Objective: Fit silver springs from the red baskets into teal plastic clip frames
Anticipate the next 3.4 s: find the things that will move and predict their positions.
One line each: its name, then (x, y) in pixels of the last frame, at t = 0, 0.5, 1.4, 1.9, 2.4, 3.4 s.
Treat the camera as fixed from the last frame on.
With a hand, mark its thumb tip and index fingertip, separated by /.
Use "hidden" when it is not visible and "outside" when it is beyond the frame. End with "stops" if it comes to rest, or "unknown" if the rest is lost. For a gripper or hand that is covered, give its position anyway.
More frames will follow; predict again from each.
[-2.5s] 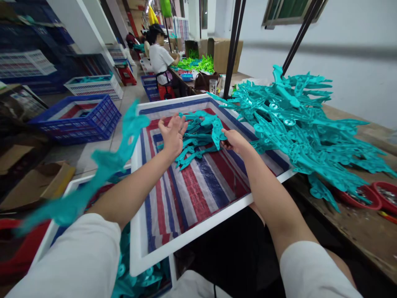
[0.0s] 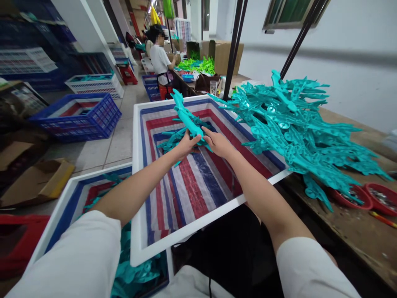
long teal plastic piece: (187, 118) (162, 114) hidden hidden hidden hidden
teal plastic clip frame: (195, 131) (214, 111) hidden hidden hidden hidden
long teal plastic piece: hidden hidden hidden hidden (197, 132) (155, 108)
teal plastic clip frame: hidden hidden hidden hidden (195, 145) (240, 89)
left hand: (203, 134)/(200, 129) (202, 131)/(190, 121) (191, 149)/(183, 145) unknown
right hand: (201, 137)/(201, 127) (223, 121)/(218, 130) (204, 158)/(203, 157) (201, 167)/(198, 162) (192, 155)/(199, 138) (232, 109)/(226, 108)

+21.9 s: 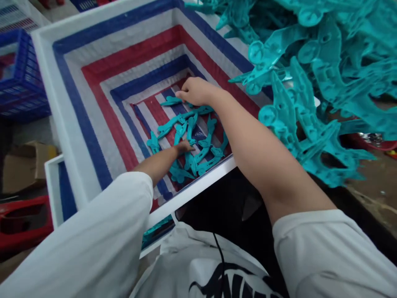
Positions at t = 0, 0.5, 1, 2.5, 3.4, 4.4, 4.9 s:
white crate with striped liner: (152, 112) (152, 112) hidden (142, 117) (145, 114) (148, 126) (139, 112)
teal plastic clip frame: hidden (326, 187) (326, 187) (272, 148) (270, 161) hidden hidden
right hand: (166, 84)/(184, 99) (174, 103)/(186, 103) (256, 189)/(258, 172) (300, 153)/(291, 131) (303, 159)/(295, 140) (335, 52)/(326, 35) (314, 218)/(319, 207)

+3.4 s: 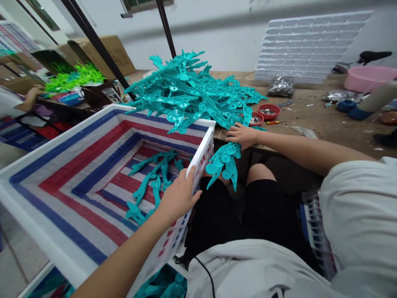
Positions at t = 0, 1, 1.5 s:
white crate with striped liner: (118, 182) (123, 189) (112, 182)
right hand: (236, 147)/(224, 141) (199, 105)/(193, 101) (270, 176)/(269, 167)

